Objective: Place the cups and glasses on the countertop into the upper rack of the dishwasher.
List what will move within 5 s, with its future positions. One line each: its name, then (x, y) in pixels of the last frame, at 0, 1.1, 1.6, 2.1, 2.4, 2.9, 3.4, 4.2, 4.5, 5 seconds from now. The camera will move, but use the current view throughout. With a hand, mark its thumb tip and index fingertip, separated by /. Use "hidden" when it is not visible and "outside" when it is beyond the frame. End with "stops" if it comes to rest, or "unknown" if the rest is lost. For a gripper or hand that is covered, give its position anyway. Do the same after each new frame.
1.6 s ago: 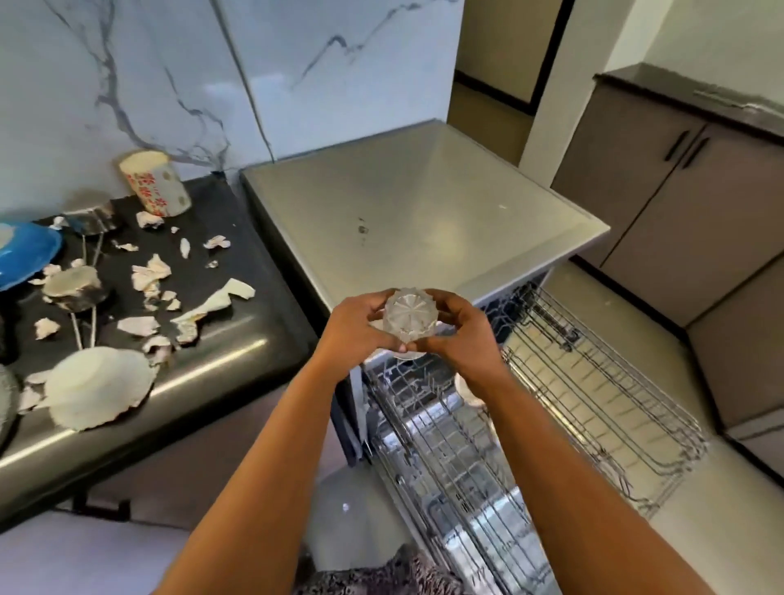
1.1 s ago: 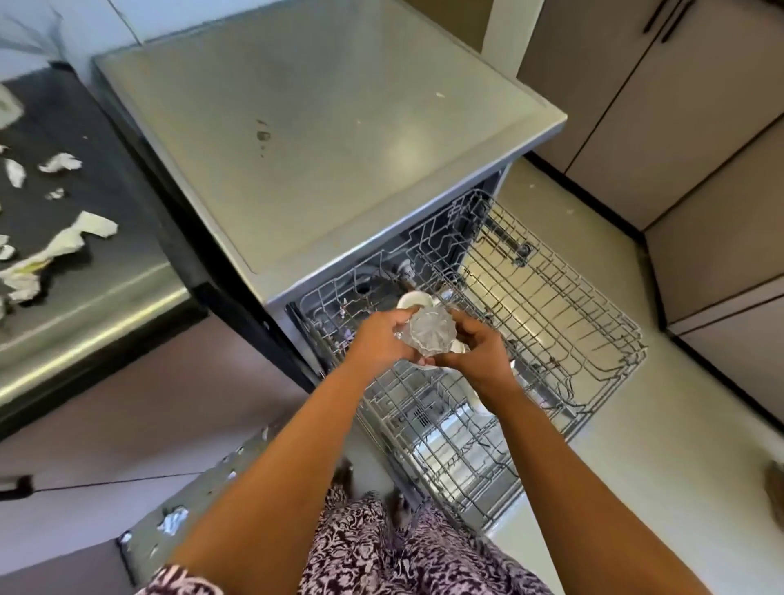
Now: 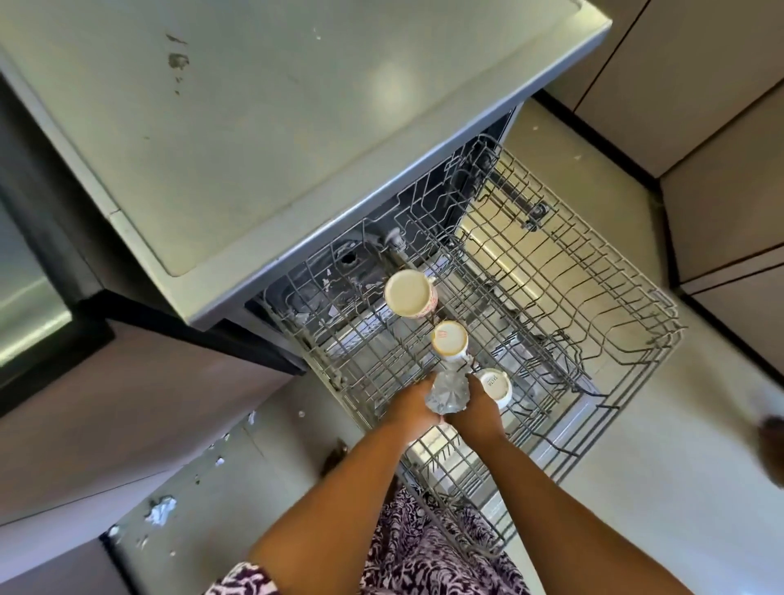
white mug with red flowers: outside outside outside outside outside outside outside outside outside (252, 108)
left hand: (441, 423)/(440, 382) (332, 287)/(344, 273) outside outside outside outside outside outside outside (245, 152)/(184, 69)
right hand: (443, 404)/(456, 385) (388, 268)/(399, 234) (33, 179)/(5, 121) outside outside outside outside outside outside (225, 155)/(266, 57)

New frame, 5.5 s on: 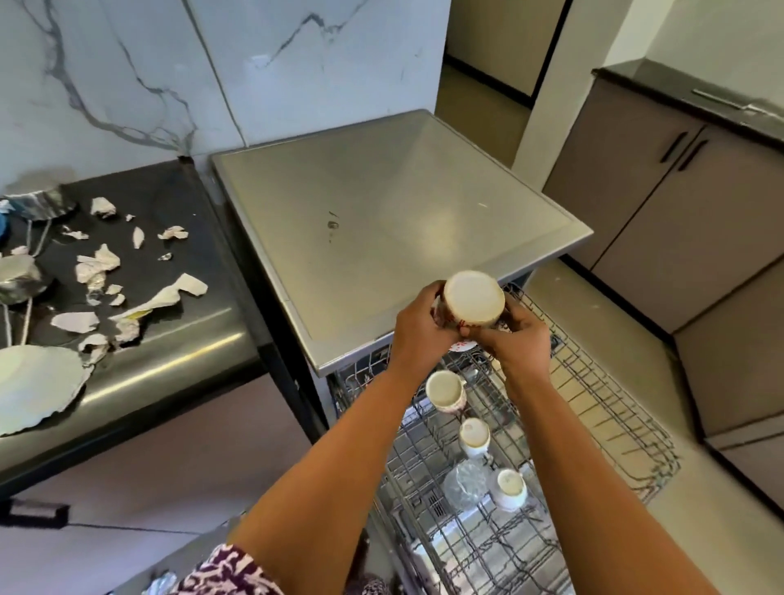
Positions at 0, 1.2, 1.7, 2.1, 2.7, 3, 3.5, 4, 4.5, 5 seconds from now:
white mug with red flowers: (472, 308) (414, 362) (426, 354) (422, 360) stops
left hand: (465, 332)/(446, 287) (410, 381)/(396, 360) (422, 369)/(414, 357) (421, 378)/(406, 352) (411, 382)/(400, 356) (413, 384)/(400, 354) (413, 369)/(420, 360) (247, 287)/(255, 297) (5, 288)/outside (29, 273)/outside
right hand: (455, 333)/(489, 297) (426, 377)/(433, 342) (451, 370)/(442, 340) (440, 367)/(435, 342) (440, 381)/(437, 350) (435, 385)/(433, 358) (425, 362)/(425, 346) (288, 282)/(284, 267) (85, 273)/(88, 266) (14, 313)/(29, 310)

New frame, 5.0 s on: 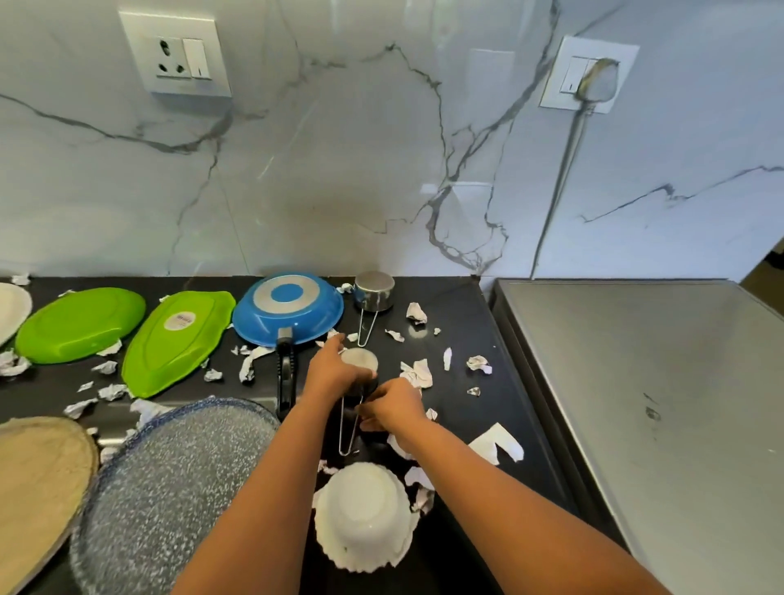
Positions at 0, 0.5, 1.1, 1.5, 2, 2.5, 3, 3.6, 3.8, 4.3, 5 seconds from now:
small steel measuring cup: (359, 367) (392, 324) (693, 404) outside outside outside outside outside stops
left hand: (373, 373)/(343, 336) (412, 332)/(384, 300) (756, 458)/(720, 384) outside outside outside outside outside outside outside (479, 458)/(471, 428)
right hand: (359, 413)/(364, 410) (402, 394)/(395, 392) (732, 506)/(714, 489) outside outside outside outside outside outside outside (601, 475)/(589, 458)

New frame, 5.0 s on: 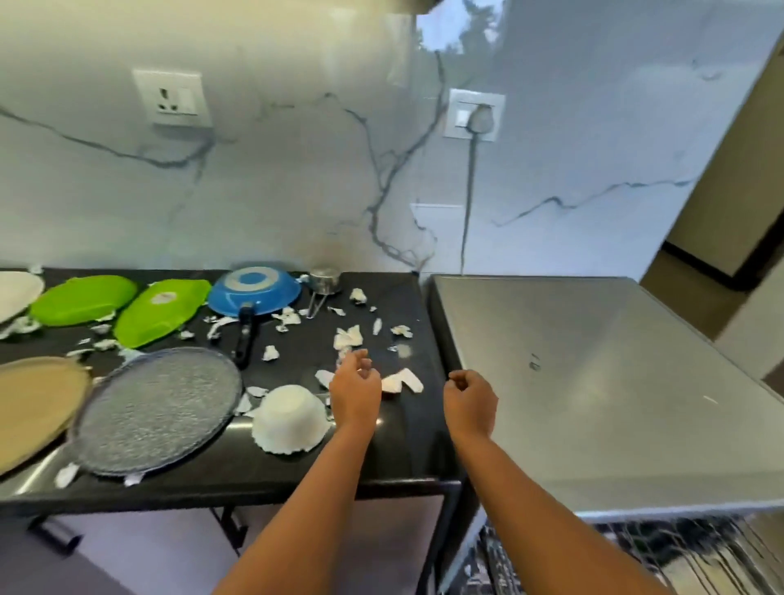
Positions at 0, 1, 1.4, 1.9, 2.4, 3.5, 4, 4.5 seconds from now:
large steel measuring cup: (325, 281) (325, 281) (325, 285) (341, 285) (449, 315) outside outside outside
left hand: (369, 372)/(367, 355) (296, 296)/(293, 292) (311, 302)/(311, 299) (326, 307)/(327, 297) (429, 329)/(434, 321) outside outside outside
right hand: (455, 383)/(452, 375) (306, 310)/(308, 316) (310, 310)/(306, 311) (330, 318)/(327, 315) (429, 349)/(430, 350) outside outside outside

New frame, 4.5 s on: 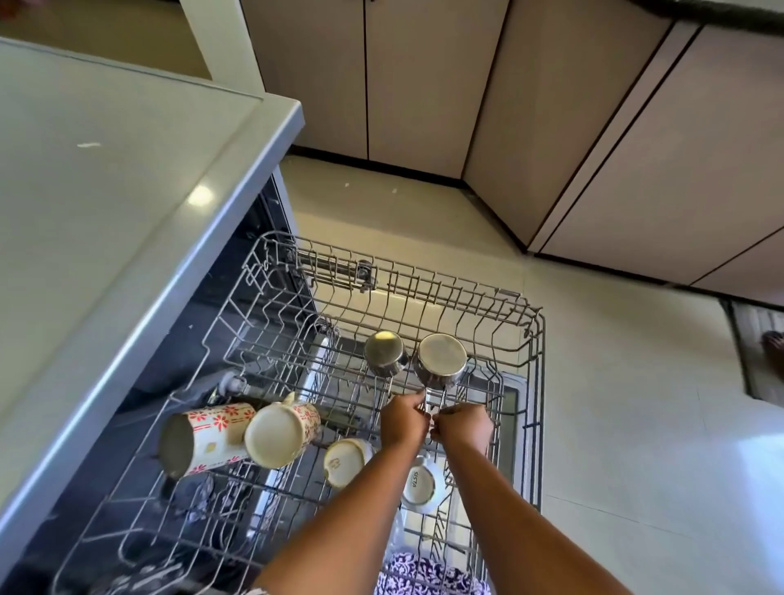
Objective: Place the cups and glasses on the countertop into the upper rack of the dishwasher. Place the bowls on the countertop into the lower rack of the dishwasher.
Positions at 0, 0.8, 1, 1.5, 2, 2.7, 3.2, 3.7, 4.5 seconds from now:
upper wire dishwasher rack: (337, 429) (337, 429) (337, 429) (331, 449) (309, 437) (254, 410) (238, 414) (228, 402) (225, 422)
left hand: (413, 417)/(419, 392) (541, 521)/(525, 467) (539, 565)/(535, 498) outside/(544, 567) outside/(493, 542) (296, 546)/(315, 489) (206, 521)/(243, 458) (171, 497)/(195, 440) outside
right hand: (442, 425)/(435, 420) (536, 435)/(551, 425) (535, 455)/(525, 463) (532, 500)/(532, 494) (486, 471)/(485, 473) (335, 439)/(315, 428) (264, 421)/(255, 420) (216, 459)/(222, 398) outside

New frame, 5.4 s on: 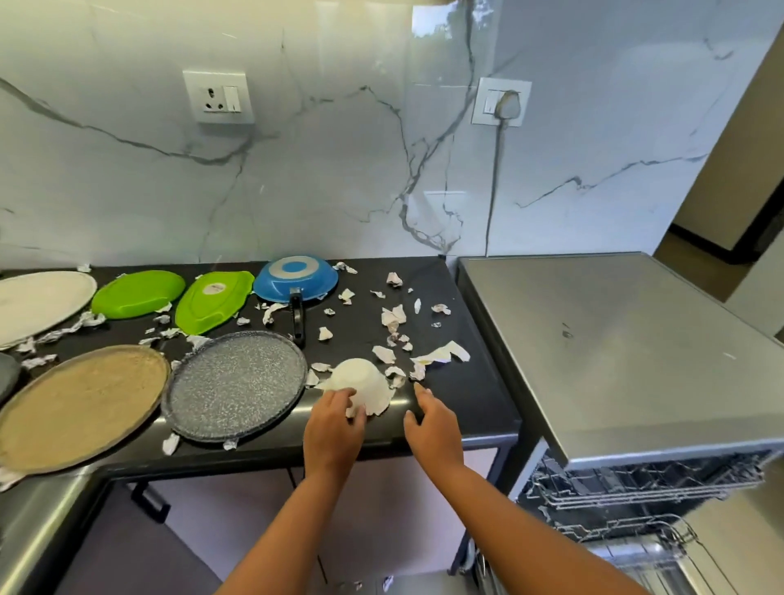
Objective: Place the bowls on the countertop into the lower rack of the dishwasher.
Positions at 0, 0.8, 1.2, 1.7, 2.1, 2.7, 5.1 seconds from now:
white scalloped bowl: (358, 385) (350, 385) (353, 381) (350, 378) (350, 380) (374, 366) hidden
left hand: (358, 410)/(353, 395) (346, 399)/(351, 352) (356, 406)/(360, 349) (351, 403)/(359, 340) (347, 404)/(357, 352) (368, 394)/(384, 343) unknown
right hand: (407, 408)/(414, 380) (350, 352)/(358, 346) (343, 347)/(350, 348) (341, 341)/(348, 342) (342, 346)/(347, 349) (372, 341)/(381, 337) (634, 487)/(635, 477)

